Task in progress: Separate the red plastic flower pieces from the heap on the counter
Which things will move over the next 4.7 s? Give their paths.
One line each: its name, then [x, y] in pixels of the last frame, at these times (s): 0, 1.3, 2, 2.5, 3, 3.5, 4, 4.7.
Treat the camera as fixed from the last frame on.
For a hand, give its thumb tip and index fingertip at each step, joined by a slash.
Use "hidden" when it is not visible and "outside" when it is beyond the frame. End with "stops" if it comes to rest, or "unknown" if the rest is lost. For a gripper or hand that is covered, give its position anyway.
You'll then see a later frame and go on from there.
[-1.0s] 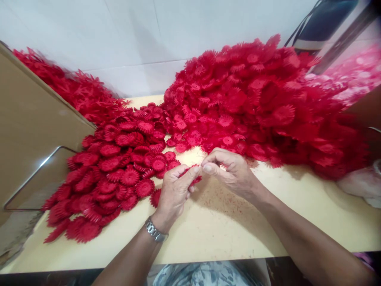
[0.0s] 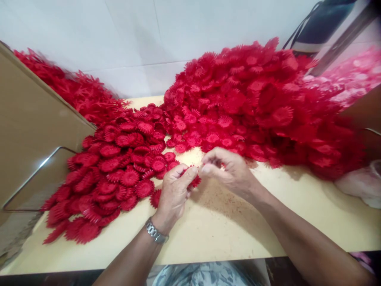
left hand: [199, 166]/[192, 179] [198, 166]/[195, 177] [195, 166]/[189, 175] [196, 165]/[194, 179] [202, 173]/[199, 174] [196, 165]/[188, 181] [202, 168]/[196, 177] [195, 165]/[190, 182]
right hand: [202, 166]/[204, 167] [237, 140]/[230, 141] [212, 158]/[204, 159] [206, 161]/[208, 167] [234, 141]/[229, 134] [199, 170]/[202, 177] [210, 158]/[214, 166] [197, 171]/[202, 176]

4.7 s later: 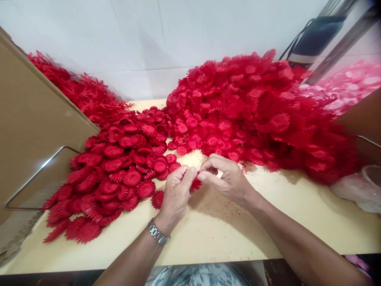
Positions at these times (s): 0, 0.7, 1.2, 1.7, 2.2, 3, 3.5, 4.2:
stack of red plastic flower pieces: [195, 181] [201, 178] [203, 178] [200, 176] [199, 173] [194, 173] [195, 180] [194, 173]
left hand: [197, 167]/[192, 183] [199, 169]/[195, 184] [200, 170]/[196, 187] [193, 168]/[195, 183] [204, 176]/[203, 177] [198, 170]/[195, 177] [197, 169]/[194, 186] [201, 173]/[193, 179]
right hand: [199, 173]/[203, 178] [212, 162]/[213, 169] [218, 158]/[217, 164] [212, 158]/[209, 159] [205, 169]/[203, 173] [201, 169]/[197, 171] [197, 178]/[202, 179] [199, 173]/[203, 172]

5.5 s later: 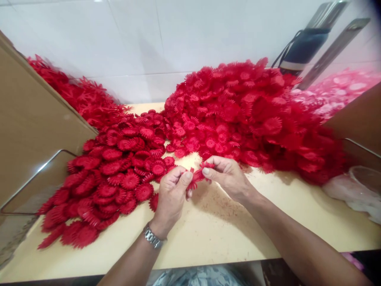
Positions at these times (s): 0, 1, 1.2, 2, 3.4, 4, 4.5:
stack of red plastic flower pieces: [193, 180] [192, 180] [187, 178] [186, 175] [190, 162] hidden hidden
left hand: [192, 172]/[189, 183] [193, 170]/[191, 182] [186, 168]/[185, 179] [184, 166]/[190, 168] [194, 162]/[191, 164] [173, 143]/[176, 139] [124, 182]/[132, 181]
right hand: [201, 171]/[204, 173] [195, 181]/[203, 184] [202, 168]/[206, 176] [213, 158]/[210, 148] [225, 146]/[222, 140] [200, 179]/[202, 183] [177, 173]/[180, 175]

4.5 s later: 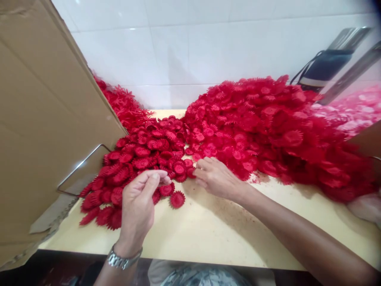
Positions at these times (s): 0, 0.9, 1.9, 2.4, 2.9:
stack of red plastic flower pieces: [192, 172] [267, 184] outside [371, 182] [311, 171]
left hand: [160, 173]/[165, 173] [234, 185]/[228, 173] [225, 189]/[221, 184] [228, 188]/[230, 190] [231, 177]/[237, 180]
right hand: [197, 173]/[199, 175] [259, 190]/[253, 181] outside unknown

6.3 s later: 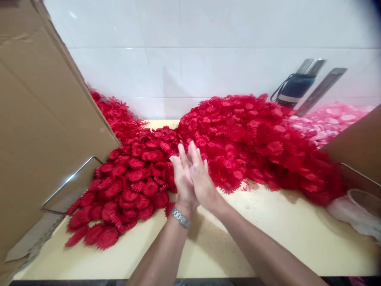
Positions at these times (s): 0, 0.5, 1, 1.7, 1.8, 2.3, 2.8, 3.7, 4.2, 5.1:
left hand: [171, 156]/[183, 142] [176, 156]/[193, 144] [186, 153]/[198, 151] [177, 155]/[198, 145] [178, 155]/[198, 144] [177, 154]/[203, 146] [179, 154]/[200, 143] [184, 151]/[206, 144] [196, 153]/[213, 147] [201, 171]/[209, 165]
right hand: [191, 161]/[190, 140] [188, 160]/[190, 140] [193, 141]/[186, 131] [188, 160]/[190, 143] [187, 156]/[191, 140] [192, 157]/[197, 141] [194, 154]/[197, 140] [193, 156]/[197, 141] [199, 148]/[200, 134] [201, 154]/[191, 151]

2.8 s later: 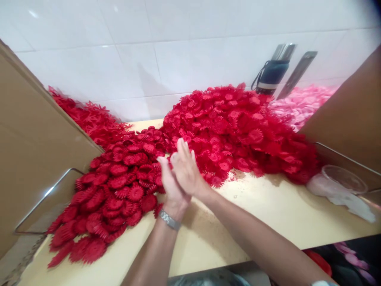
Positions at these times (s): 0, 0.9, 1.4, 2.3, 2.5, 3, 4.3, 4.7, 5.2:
stack of red plastic flower pieces: hidden hidden hidden hidden hidden [188, 180] [191, 187] stops
left hand: [159, 156]/[180, 142] [163, 152]/[187, 142] [177, 153]/[193, 144] [184, 170]/[190, 163] [160, 167]/[181, 157] [180, 173]/[187, 169] [196, 176]/[194, 184] [192, 172]/[198, 178] [197, 177]/[194, 186]
right hand: [173, 154]/[178, 139] [173, 156]/[178, 140] [178, 147]/[180, 132] [180, 153]/[172, 151] [171, 172]/[168, 157] [198, 145]/[183, 140] [194, 172]/[191, 173] [198, 168]/[196, 173] [203, 162]/[198, 163]

